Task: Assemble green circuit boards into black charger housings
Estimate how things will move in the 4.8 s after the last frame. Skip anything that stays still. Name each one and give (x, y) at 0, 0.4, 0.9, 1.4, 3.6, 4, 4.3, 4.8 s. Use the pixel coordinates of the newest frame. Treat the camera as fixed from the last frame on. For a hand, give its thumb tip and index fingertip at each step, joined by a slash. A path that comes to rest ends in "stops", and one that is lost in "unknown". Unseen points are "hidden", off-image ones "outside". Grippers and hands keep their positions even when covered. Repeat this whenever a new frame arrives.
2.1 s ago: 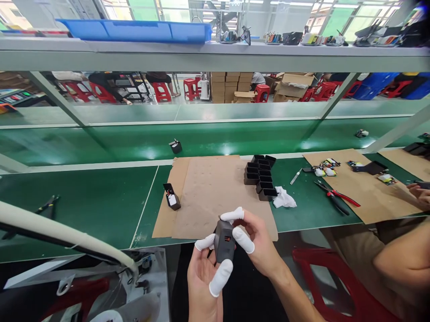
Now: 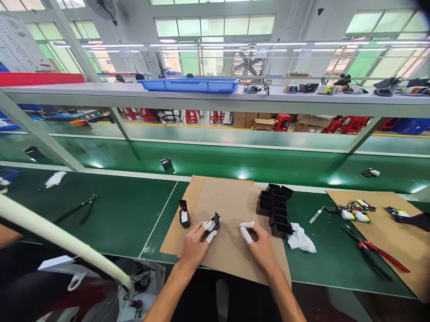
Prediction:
black charger housing with board and plug cap: (213, 224) (214, 223) (211, 225) (211, 236) hidden (214, 225) (210, 229) (205, 226)
left hand: (213, 229)/(215, 225) (212, 231)/(214, 226) (212, 233)/(209, 226) (203, 243)/(207, 231) unknown
right hand: (243, 229)/(240, 227) (243, 228)/(241, 227) (244, 228)/(241, 227) (243, 229)/(242, 227) (289, 233)/(278, 220) (222, 241)/(213, 229) (216, 242)/(209, 229) (209, 237)/(202, 227)

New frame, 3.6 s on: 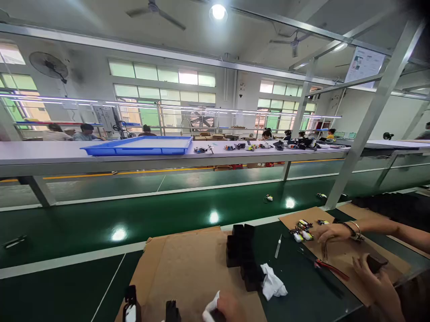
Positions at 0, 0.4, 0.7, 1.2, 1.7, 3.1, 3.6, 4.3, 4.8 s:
black charger housing with board and plug cap: hidden (177, 318) outside outside (173, 317) outside (212, 306) outside (202, 321)
right hand: (255, 293)/(244, 278) outside outside outside outside/(171, 316) outside outside/(213, 303) outside outside

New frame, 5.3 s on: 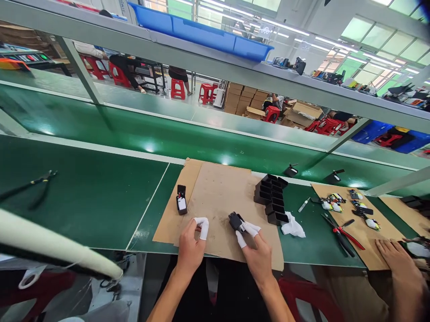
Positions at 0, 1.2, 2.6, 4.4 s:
black charger housing with board and plug cap: (236, 222) (240, 221) (257, 221) (261, 160)
right hand: (241, 234)/(241, 224) (242, 233)/(243, 221) (257, 227)/(242, 220) unknown

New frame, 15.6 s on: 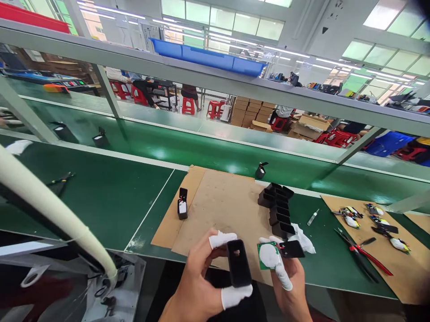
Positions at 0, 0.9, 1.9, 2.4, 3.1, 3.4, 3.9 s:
green circuit board with plug cap: (270, 256) hidden (258, 299) (255, 294) (235, 260) (232, 242) (234, 239)
black charger housing shell: (239, 263) (236, 287) (240, 289) (240, 288) (233, 271) (232, 247) (235, 242)
left hand: (245, 287)/(233, 240) (238, 298)/(239, 251) (249, 304)/(248, 254) (250, 306)/(249, 256) (219, 258)/(233, 248) (229, 251)/(227, 242) (227, 241)/(224, 234)

